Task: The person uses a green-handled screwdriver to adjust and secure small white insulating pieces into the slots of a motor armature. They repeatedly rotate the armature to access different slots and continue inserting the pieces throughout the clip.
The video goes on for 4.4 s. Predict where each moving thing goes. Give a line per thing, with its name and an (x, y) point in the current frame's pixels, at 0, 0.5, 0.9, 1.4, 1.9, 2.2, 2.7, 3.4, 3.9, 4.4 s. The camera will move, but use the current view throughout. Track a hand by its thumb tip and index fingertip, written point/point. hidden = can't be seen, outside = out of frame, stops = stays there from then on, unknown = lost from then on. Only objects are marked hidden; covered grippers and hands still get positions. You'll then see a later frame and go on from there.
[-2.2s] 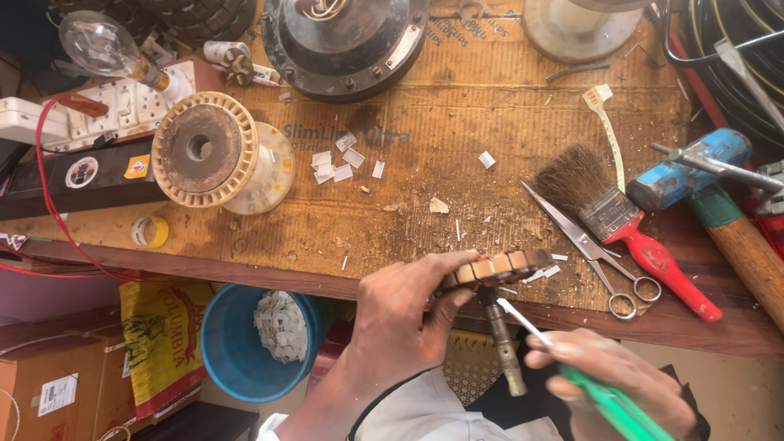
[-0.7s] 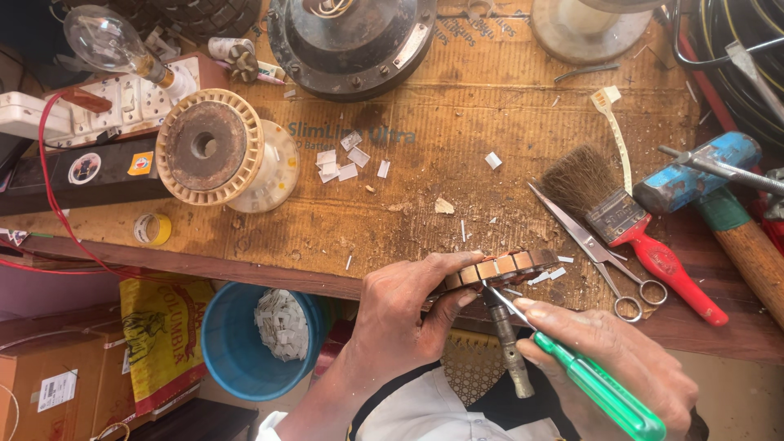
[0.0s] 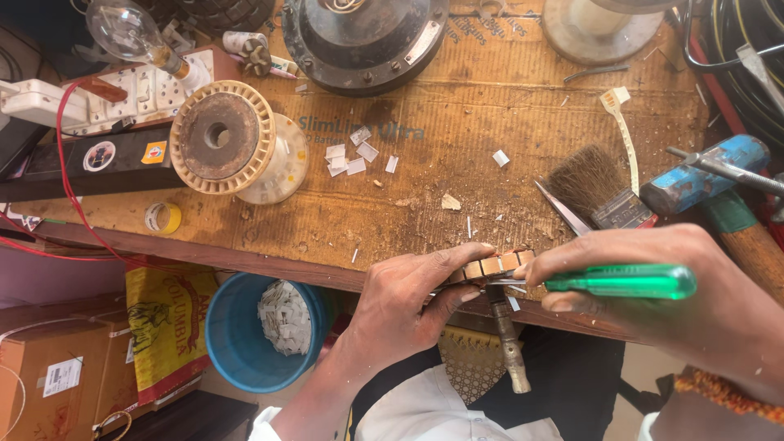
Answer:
green-handled screwdriver: (594, 282) (625, 291) (596, 302) (588, 295) (588, 283) (585, 273) (600, 274) (589, 294) (584, 296) (588, 307)
left hand: (476, 296)/(485, 244) (476, 287)/(484, 235) (473, 284)/(479, 234) (470, 285)/(477, 235) (469, 284)/(475, 235) (468, 286)/(475, 235) (469, 285)/(480, 234) (469, 287)/(480, 234) (466, 287)/(475, 247) (467, 290)/(470, 259)
right hand: (562, 313)/(541, 269) (576, 316)/(558, 273) (558, 321)/(553, 280) (548, 315)/(540, 272) (557, 316)/(538, 274) (559, 297)/(525, 268) (561, 315)/(530, 280) (561, 330)/(534, 281) (557, 336)/(533, 291) (558, 341)/(536, 297)

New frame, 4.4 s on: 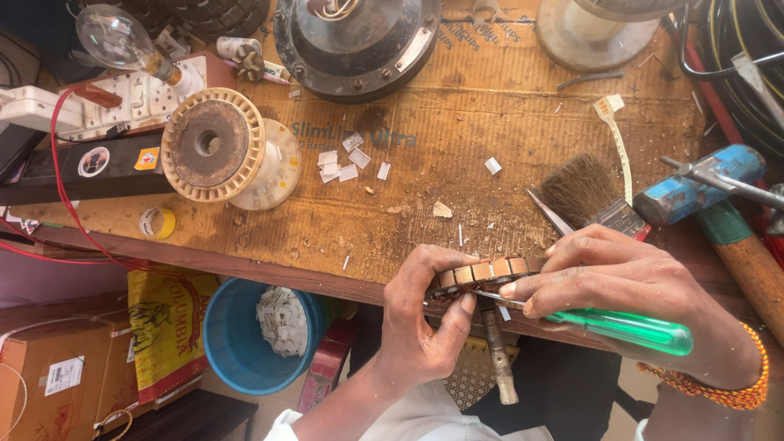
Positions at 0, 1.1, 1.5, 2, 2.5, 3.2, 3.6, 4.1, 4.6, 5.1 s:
green-handled screwdriver: (586, 317) (599, 294) (651, 321) (659, 333) (554, 222) (568, 269) (588, 278) (629, 318) (592, 357) (563, 361)
left hand: (464, 296)/(467, 264) (484, 304)/(485, 275) (485, 300)/(486, 268) (480, 301)/(477, 264) (456, 299)/(474, 259) (468, 280)/(460, 244) (466, 262)/(467, 238) (473, 282)/(475, 242) (484, 298)/(480, 255) (475, 295)/(472, 256)
right hand: (555, 351)/(532, 306) (579, 335)/(557, 304) (607, 351)/(593, 318) (591, 338)/(599, 289) (512, 227)/(522, 194) (556, 289)/(532, 247) (590, 302)/(547, 252) (613, 331)/(587, 288) (544, 350)/(562, 309) (517, 354)/(531, 320)

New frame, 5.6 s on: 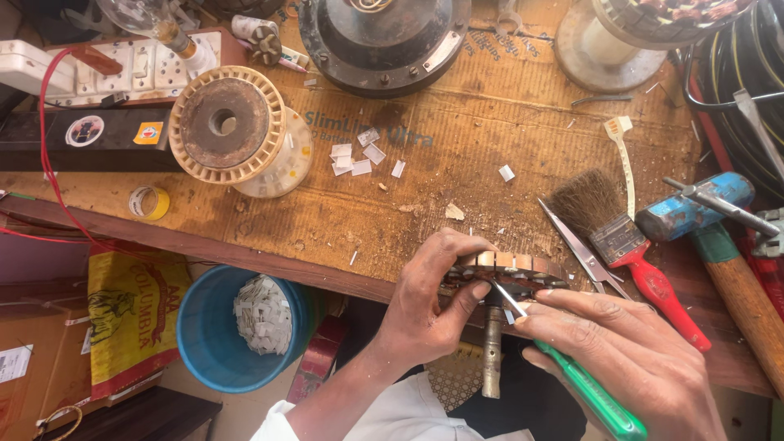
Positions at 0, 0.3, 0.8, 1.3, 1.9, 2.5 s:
green-handled screwdriver: (566, 363) (565, 350) (604, 354) (576, 343) (576, 336) (576, 331)
left hand: (489, 286)/(488, 249) (489, 289)/(500, 253) (496, 279)/(500, 240) (494, 273)/(494, 234) stops
right hand: (536, 363)/(532, 324) (524, 351)/(519, 306) (550, 343)/(570, 310) (537, 326)/(551, 304) (534, 326)/(550, 306) (542, 326)/(553, 305)

